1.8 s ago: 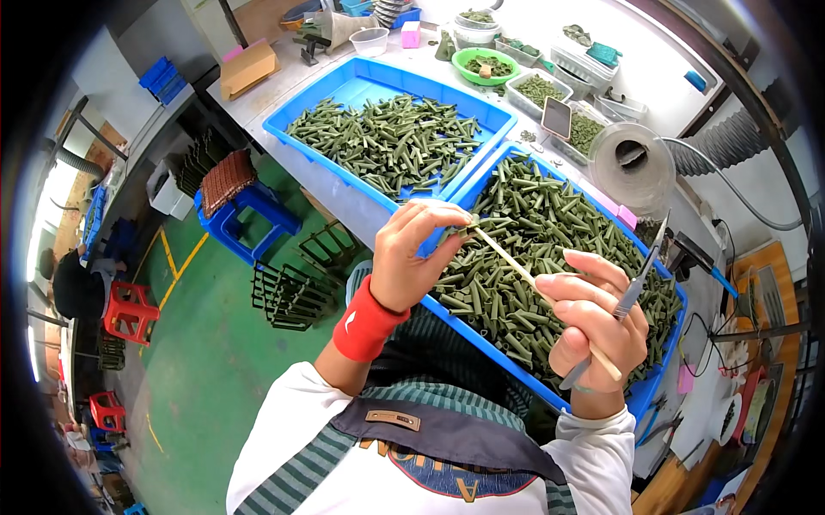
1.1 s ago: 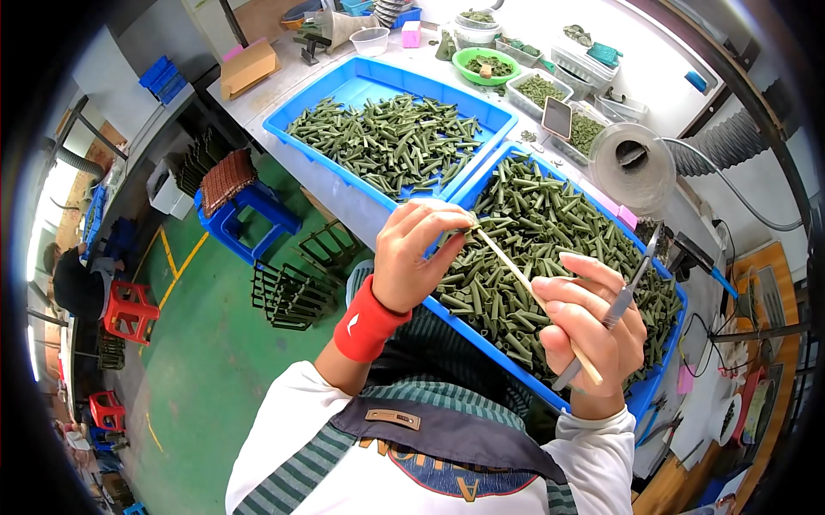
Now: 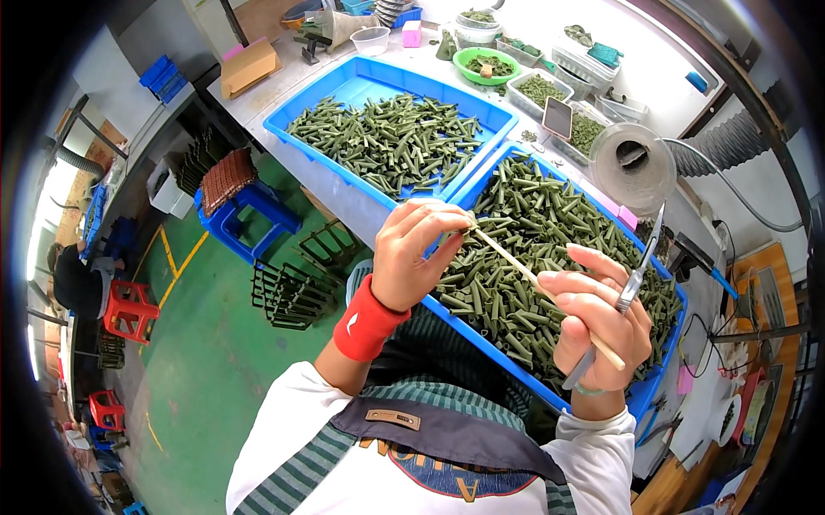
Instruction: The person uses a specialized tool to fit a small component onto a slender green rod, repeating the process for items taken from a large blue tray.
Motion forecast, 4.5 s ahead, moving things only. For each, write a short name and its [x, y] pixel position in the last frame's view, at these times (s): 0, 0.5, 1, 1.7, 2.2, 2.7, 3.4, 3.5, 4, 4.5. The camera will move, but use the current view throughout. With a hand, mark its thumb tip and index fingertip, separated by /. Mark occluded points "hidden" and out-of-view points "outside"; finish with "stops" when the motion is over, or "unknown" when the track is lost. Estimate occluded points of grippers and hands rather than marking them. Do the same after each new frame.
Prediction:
pointed wooden stick: [549, 296] [520, 295] [553, 313] [542, 296] [570, 313] [569, 315] [559, 305] [559, 306] [547, 292] [552, 306]
metal scalpel: [625, 299] [569, 291] [638, 322] [618, 287] [647, 304] [649, 304] [643, 311] [642, 311] [621, 296] [624, 296]
right hand: [536, 315]/[559, 294] [495, 312]/[520, 289] [543, 367]/[563, 317] [577, 304]/[559, 295] [606, 340]/[588, 312] [600, 343]/[587, 310] [579, 334]/[573, 307] [578, 333]/[572, 306] [553, 311]/[559, 290] [559, 319]/[558, 300]

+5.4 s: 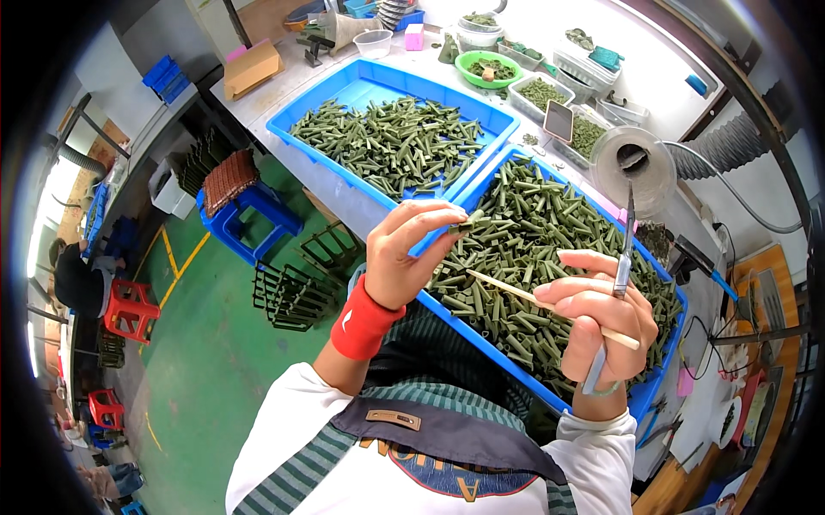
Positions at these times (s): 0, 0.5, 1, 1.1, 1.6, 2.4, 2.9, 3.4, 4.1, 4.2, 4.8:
pointed wooden stick: [552, 306] [567, 304] [570, 302] [566, 302] [562, 300] [538, 284] [580, 277] [586, 275] [583, 271] [582, 270] [576, 258]
metal scalpel: [619, 290] [639, 296] [651, 306] [650, 307] [644, 305] [599, 281] [655, 296] [660, 285] [657, 284] [660, 284] [645, 279]
left hand: [451, 232]/[460, 214] [454, 233]/[464, 215] [451, 233]/[461, 213] [450, 233]/[460, 212] [450, 231]/[459, 214] [457, 241]/[471, 223] [417, 175]/[417, 148] [491, 243]/[493, 230] [483, 250]/[487, 243] [496, 262]/[500, 253] [502, 254]/[506, 241]
right hand: [565, 313]/[559, 302] [592, 313]/[579, 300] [599, 338]/[589, 303] [596, 342]/[588, 304] [590, 334]/[580, 301] [541, 295]/[548, 278] [611, 306]/[600, 285] [614, 295]/[604, 276] [613, 296]/[604, 276] [620, 299]/[608, 278] [622, 273]/[605, 261]

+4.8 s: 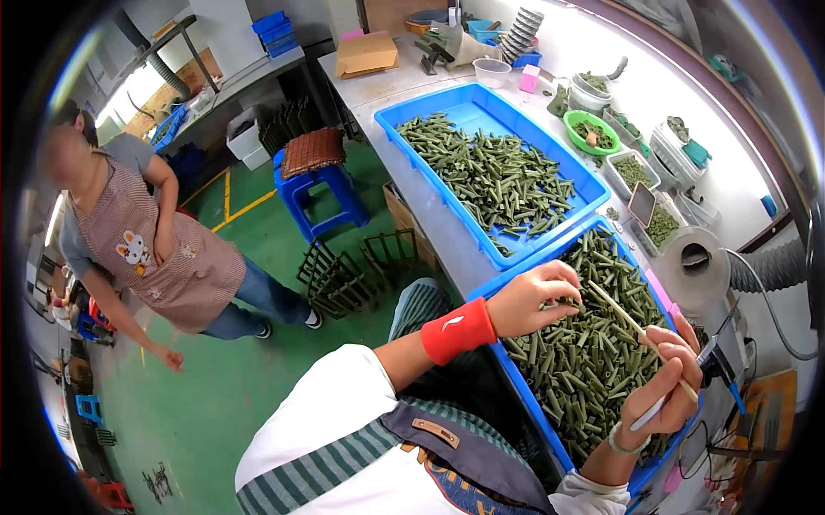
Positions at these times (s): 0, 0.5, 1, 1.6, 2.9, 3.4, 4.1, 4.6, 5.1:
pointed wooden stick: [646, 337] [655, 339] [672, 350] [660, 365] [630, 362] [636, 365] [633, 366] [629, 371] [621, 372]
metal scalpel: [692, 368] [690, 356] [704, 393] [707, 386] [679, 376] [686, 382] [680, 379] [681, 386] [669, 383]
small green tapered rod: [567, 303] [573, 324] [561, 298] [566, 283] [556, 282] [558, 284] [559, 286] stops
left hand: [571, 314]/[578, 304] [568, 341]/[583, 330] [563, 314]/[573, 301] [559, 293]/[566, 278] [552, 291]/[561, 275] [552, 291]/[562, 279] [550, 292]/[563, 281] stops
right hand: [677, 359]/[666, 346] [684, 339]/[666, 336] [706, 368]/[690, 353] [679, 394]/[672, 370] [627, 377]/[635, 363] [626, 383]/[642, 361] [621, 377]/[638, 360] [614, 388]/[635, 367] [601, 379]/[625, 364]

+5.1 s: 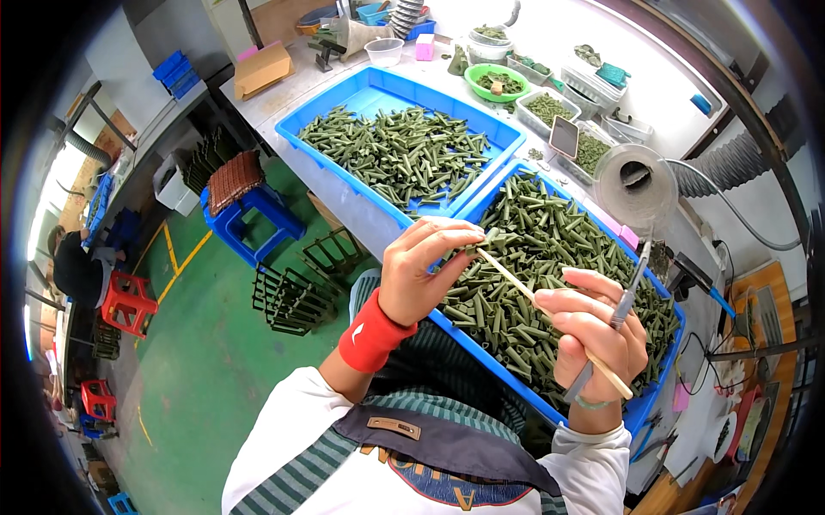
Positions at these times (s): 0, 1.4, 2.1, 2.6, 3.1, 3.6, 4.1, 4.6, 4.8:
pointed wooden stick: [554, 319] [558, 322] [558, 323] [555, 324] [546, 331] [516, 325] [560, 326] [562, 333] [554, 332]
metal scalpel: [617, 318] [619, 321] [620, 320] [617, 321] [612, 329] [562, 317] [629, 330] [632, 336] [620, 336]
right hand: [533, 332]/[556, 310] [527, 334]/[559, 311] [526, 337]/[559, 311] [514, 341]/[557, 312] [501, 355]/[551, 327] [483, 331]/[516, 313] [540, 355]/[566, 318] [522, 355]/[559, 325] [521, 358]/[558, 325]

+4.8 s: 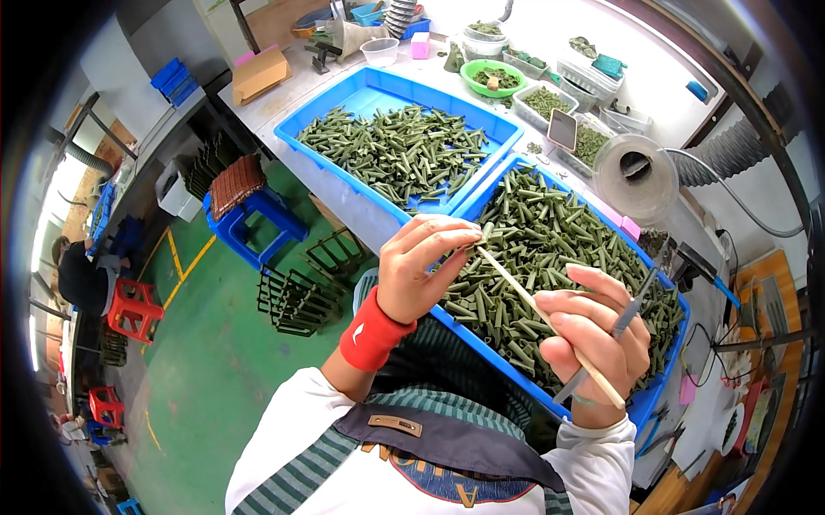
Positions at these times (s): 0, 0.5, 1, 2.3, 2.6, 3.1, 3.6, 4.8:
pointed wooden stick: [552, 323] [527, 317] [563, 326] [552, 313] [537, 306] [582, 330] [543, 298] [605, 281]
metal scalpel: [620, 326] [578, 315] [631, 323] [612, 309] [580, 294] [641, 324] [602, 294] [658, 286]
right hand: [518, 350]/[555, 316] [486, 337]/[526, 302] [533, 349]/[566, 315] [555, 324]/[555, 307] [525, 307]/[534, 293] [590, 353]/[580, 317] [566, 303]/[557, 290] [637, 274]/[616, 277]

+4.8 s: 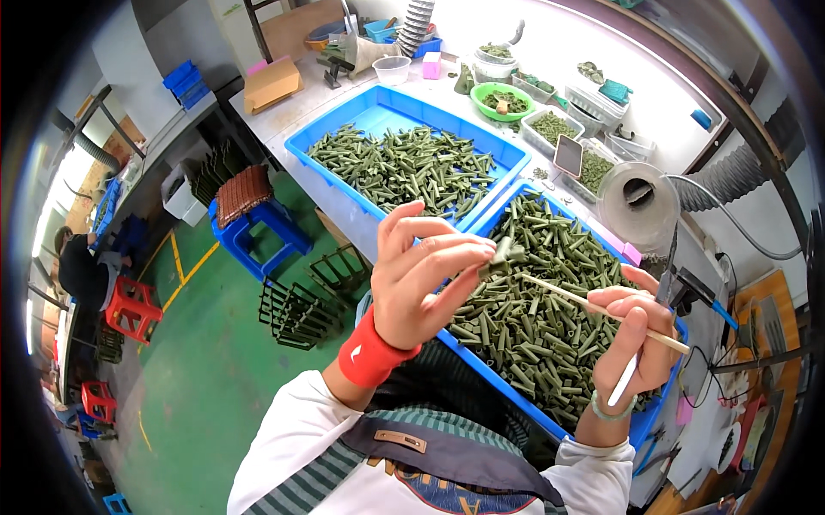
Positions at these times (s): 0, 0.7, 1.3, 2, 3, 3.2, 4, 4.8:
pointed wooden stick: [606, 310] [595, 317] [599, 313] [608, 304] [585, 294] [579, 296] [576, 276] [565, 304]
metal scalpel: [655, 315] [645, 318] [646, 311] [652, 307] [636, 290] [629, 292] [636, 289] [627, 308]
small green tapered rod: [499, 254] [445, 209] hidden hidden hidden hidden hidden hidden
left hand: [478, 271]/[488, 256] [444, 209]/[450, 196] [465, 259]/[473, 249] [289, 272]/[278, 241] [473, 279]/[474, 278] [474, 282]/[477, 281] [475, 259]/[472, 238] [479, 257]/[472, 242]
right hand: [636, 304]/[616, 306] [622, 312]/[606, 310] [622, 305]/[605, 304] [630, 295]/[614, 294] [621, 280]/[602, 292] [614, 280]/[590, 286] [608, 282]/[594, 271] [574, 319]/[582, 301]

